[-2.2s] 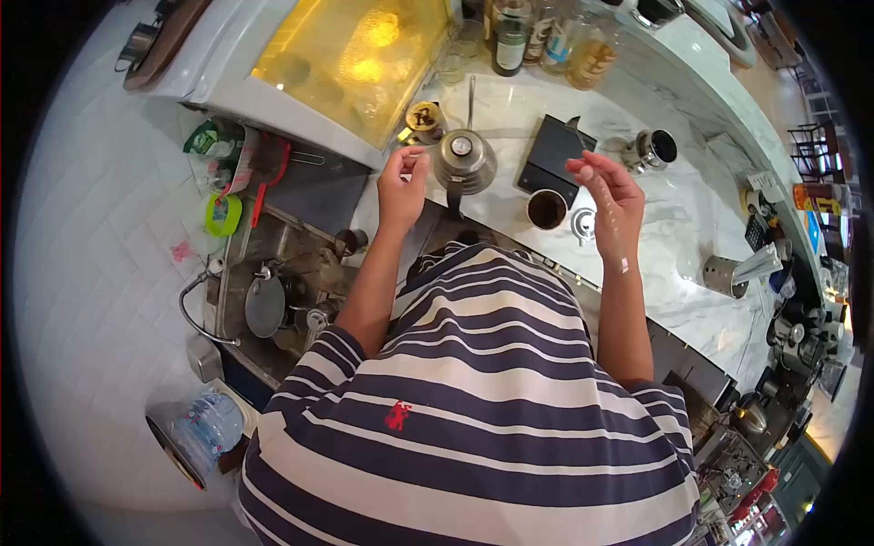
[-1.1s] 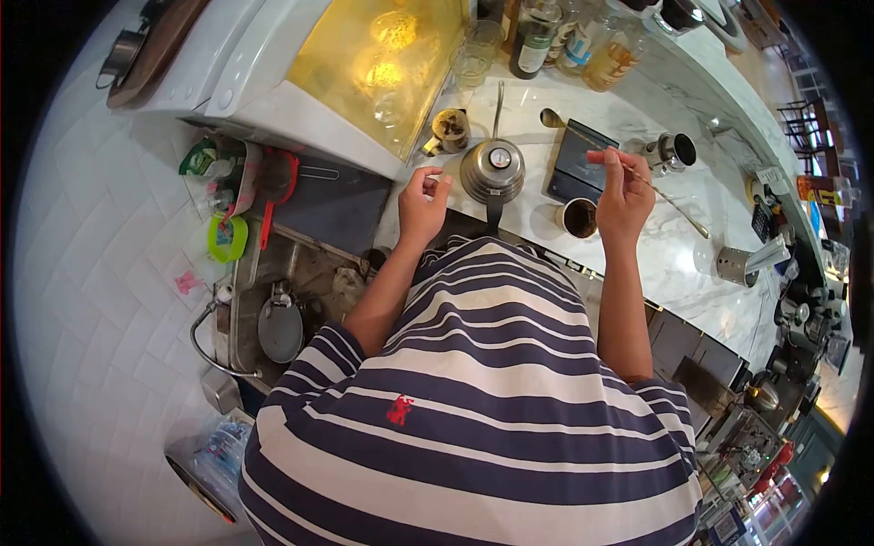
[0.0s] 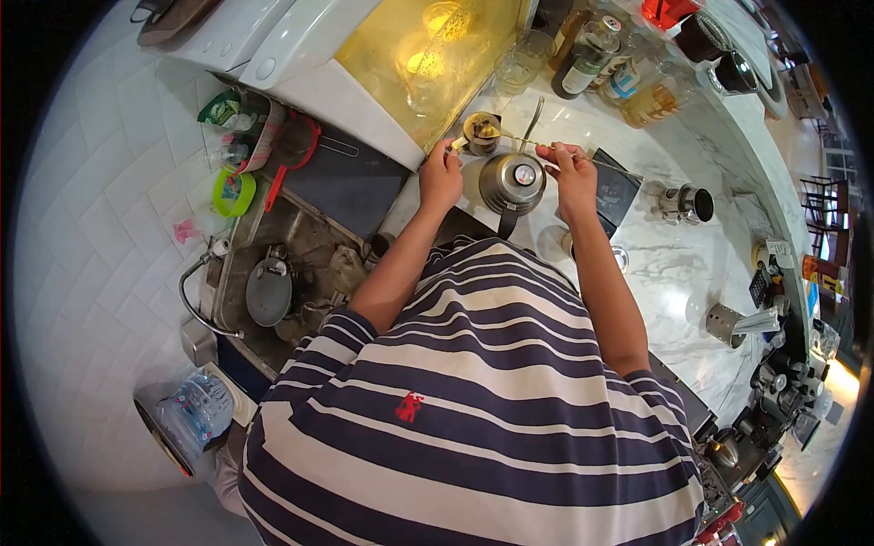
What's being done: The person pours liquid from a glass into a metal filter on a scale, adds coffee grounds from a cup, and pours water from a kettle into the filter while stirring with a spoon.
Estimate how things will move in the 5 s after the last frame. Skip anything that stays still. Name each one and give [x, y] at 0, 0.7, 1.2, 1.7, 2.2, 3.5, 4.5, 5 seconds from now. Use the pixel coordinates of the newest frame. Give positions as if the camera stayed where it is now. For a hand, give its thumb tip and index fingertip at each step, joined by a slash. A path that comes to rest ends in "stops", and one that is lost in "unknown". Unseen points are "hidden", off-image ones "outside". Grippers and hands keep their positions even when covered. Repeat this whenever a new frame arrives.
long metal bar spoon: [546, 146] [569, 153] [654, 200] [732, 275] [734, 267] [751, 275] [684, 241] [657, 236]
round metal filter press insert: [482, 128] [492, 122] [589, 139] [708, 209] [699, 204] stops
left hand: [453, 152]/[453, 142] [457, 173]/[441, 151] [493, 187]/[483, 157] [619, 237]/[620, 212] [673, 240]/[673, 221] [672, 248]/[672, 231] [538, 101]/[531, 78] [536, 91]/[538, 56]
right hand: [559, 142]/[552, 146] [577, 150]/[566, 151] [666, 211]/[658, 203] [738, 281]/[732, 274] [737, 262]/[730, 257] [753, 270]/[744, 260] [695, 245]/[681, 233] [669, 238]/[654, 228]

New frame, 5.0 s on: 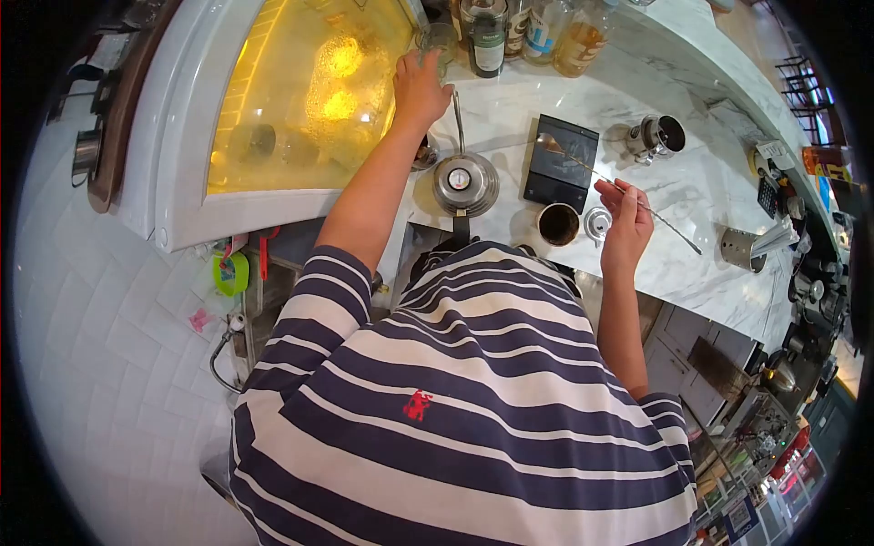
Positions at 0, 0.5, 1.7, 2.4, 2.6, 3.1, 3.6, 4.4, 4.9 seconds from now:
long metal bar spoon: [620, 190] [622, 209] [625, 193] [694, 223] [704, 233] [725, 279] [732, 263] [718, 228] [716, 227]
clear drinking glass: [427, 66] [431, 65] [429, 100] [552, 137] [576, 142] [633, 188] [637, 193] stops
left hand: [450, 86]/[437, 51] [440, 90]/[440, 57] [446, 116]/[420, 72] [564, 163]/[565, 110] [586, 170]/[593, 117] [627, 209]/[656, 182] [631, 211]/[657, 178] [535, 186]/[523, 168] [538, 185]/[526, 172]
right hand: [633, 189]/[615, 182] [633, 209]/[614, 200] [639, 195]/[619, 185] [706, 226]/[690, 212] [717, 236]/[700, 221] [735, 286]/[724, 271] [742, 271]/[730, 255] [732, 234]/[716, 219] [728, 232]/[712, 219]

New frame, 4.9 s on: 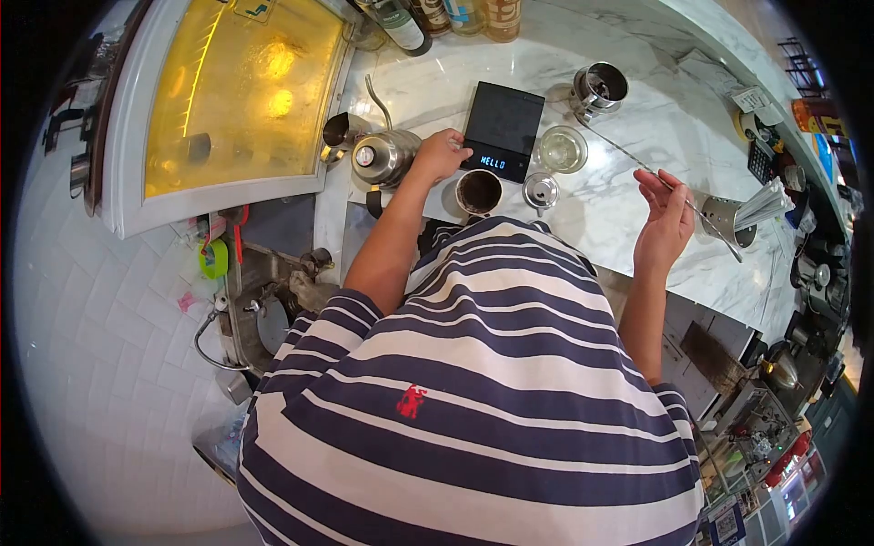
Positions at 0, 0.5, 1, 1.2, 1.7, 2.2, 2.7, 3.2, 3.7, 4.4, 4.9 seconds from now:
long metal bar spoon: [665, 182] [681, 192] [686, 205] [689, 200] [669, 181] [655, 174] [656, 174] [664, 181] [689, 192] [705, 191] [708, 191]
round metal filter press insert: [601, 87] [601, 87] [601, 87] [601, 87] [601, 87] [601, 87] [601, 87] [601, 87] [601, 87] [602, 85] [573, 75]
clear drinking glass: [561, 150] [561, 150] [569, 152] [562, 154] [498, 99] [502, 102] [507, 106] [506, 108] [506, 108] [506, 108] hidden
metal phin coffee filter: [602, 86] [602, 86] [602, 86] [602, 86] [602, 86] [602, 86] [602, 86] [602, 86] [602, 86] [603, 85] [574, 74]
left hand: [471, 155]/[461, 144] [525, 146]/[516, 108] [559, 175]/[578, 129] [558, 179]/[574, 131] [511, 125]/[489, 63] [513, 129]/[500, 69] [514, 133]/[504, 74] [494, 107]/[446, 53] [582, 131]/[575, 100] [592, 98]/[592, 107] [550, 88]/[555, 99]
right hand: [682, 187]/[659, 172] [700, 201]/[679, 182] [703, 216]/[685, 197] [707, 211]/[687, 191] [685, 184]/[662, 169] [670, 177]/[647, 163] [669, 175]/[645, 162] [677, 180]/[654, 166] [706, 201]/[684, 183] [721, 204]/[702, 183] [728, 210]/[706, 184]

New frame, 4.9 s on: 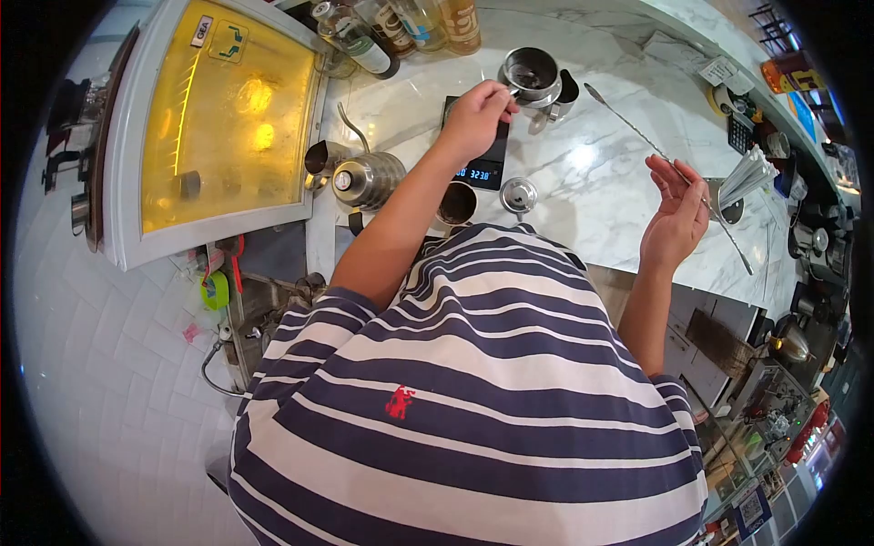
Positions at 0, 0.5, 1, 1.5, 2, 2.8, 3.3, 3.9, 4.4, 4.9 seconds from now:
long metal bar spoon: [677, 168] [614, 153] [573, 151] [550, 142] [547, 146] [534, 201] [490, 208] [486, 200] [620, 159] [605, 114]
round metal filter press insert: [529, 76] [474, 108] [472, 116] stops
metal phin coffee filter: [529, 75] [473, 107] stops
left hand: [506, 93]/[514, 102] [448, 125]/[455, 133] [445, 134]/[452, 140] [445, 132]/[453, 134] [446, 134]/[449, 130] [357, 195]/[348, 179] [371, 229]/[329, 188] [369, 222]/[328, 179] [383, 197]/[347, 153] [441, 179]/[424, 142]
right hand: [701, 184]/[674, 161] [636, 157]/[608, 144] [569, 143]/[550, 141] [537, 136]/[526, 137] [530, 140]/[520, 139] [533, 195]/[509, 184] [494, 208]/[478, 195] [489, 203]/[473, 186] [630, 167]/[614, 151] [607, 108]/[602, 109]

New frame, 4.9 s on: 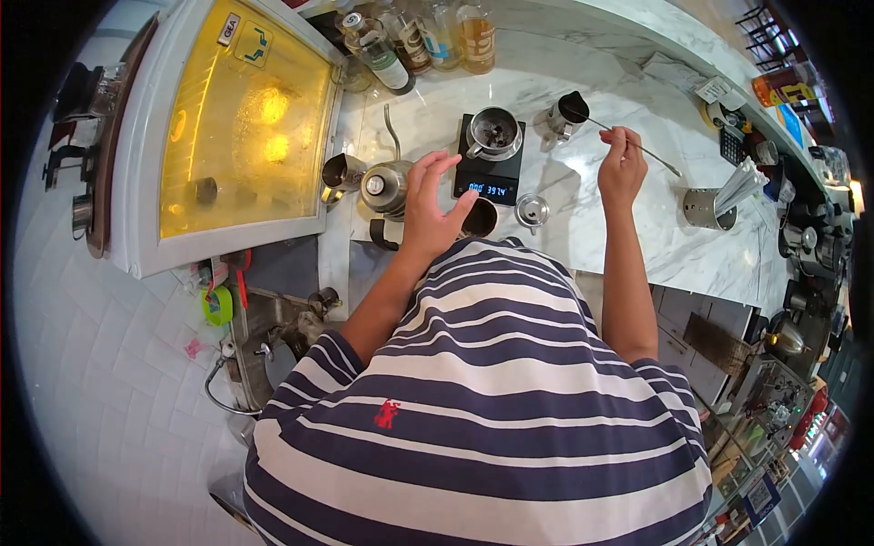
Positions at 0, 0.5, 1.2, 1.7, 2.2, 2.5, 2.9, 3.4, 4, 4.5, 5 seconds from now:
long metal bar spoon: [617, 135] [599, 130] [601, 129] [601, 129] [606, 128] [629, 137] [681, 169] [649, 216] [578, 243] [532, 252] [523, 242]
paper cup of coffee grounds: [478, 217] [478, 217] [474, 218] [479, 219] [490, 216] [500, 190] [530, 161] [500, 166] [453, 181] [429, 187] [424, 173]
left hand: [473, 194]/[458, 158] [478, 200]/[461, 169] [489, 239]/[457, 199] [497, 234]/[469, 204] [518, 235]/[485, 187] [530, 216]/[495, 160] [561, 189]/[531, 134] [533, 192]/[487, 126] [469, 199]/[420, 148] [449, 206]/[390, 157] [446, 192]/[386, 140]
right hand: [620, 130]/[614, 130] [593, 126]/[592, 123] [598, 166]/[603, 159] [601, 172]/[605, 163] [607, 122]/[601, 120] [643, 143]/[631, 138] [722, 211]/[706, 189] [720, 248]/[694, 231] [623, 269]/[596, 259] [570, 278]/[544, 264] [549, 261]/[523, 252]

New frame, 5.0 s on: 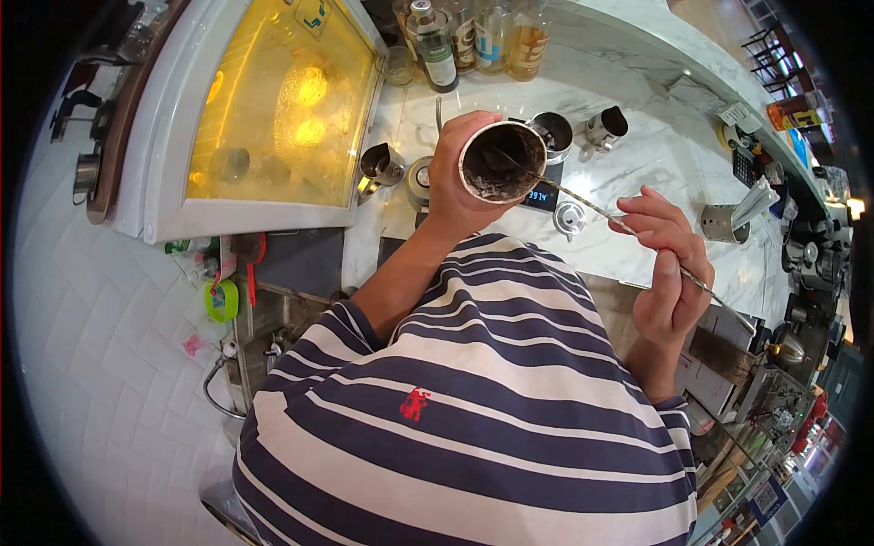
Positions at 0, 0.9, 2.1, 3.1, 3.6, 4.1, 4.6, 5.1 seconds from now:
long metal bar spoon: [632, 231] [633, 210] [631, 206] [635, 175] [656, 180] [623, 210] [612, 215] [612, 212]
paper cup of coffee grounds: [503, 162] [504, 150] [519, 157] [492, 146] [495, 152] [498, 165] [498, 169] [501, 163]
left hand: [526, 184]/[487, 118] [526, 173]/[492, 106] [534, 188]/[519, 117] [515, 174]/[486, 119] [518, 183]/[490, 123] [516, 191]/[494, 128] [514, 189]/[491, 131] [517, 185]/[497, 123]
right hand: [664, 247]/[638, 239] [664, 227]/[640, 213] [673, 219]/[650, 209] [657, 182]/[637, 172] [685, 198]/[663, 181] [679, 235]/[648, 211] [648, 229]/[616, 211] [644, 221]/[612, 208]

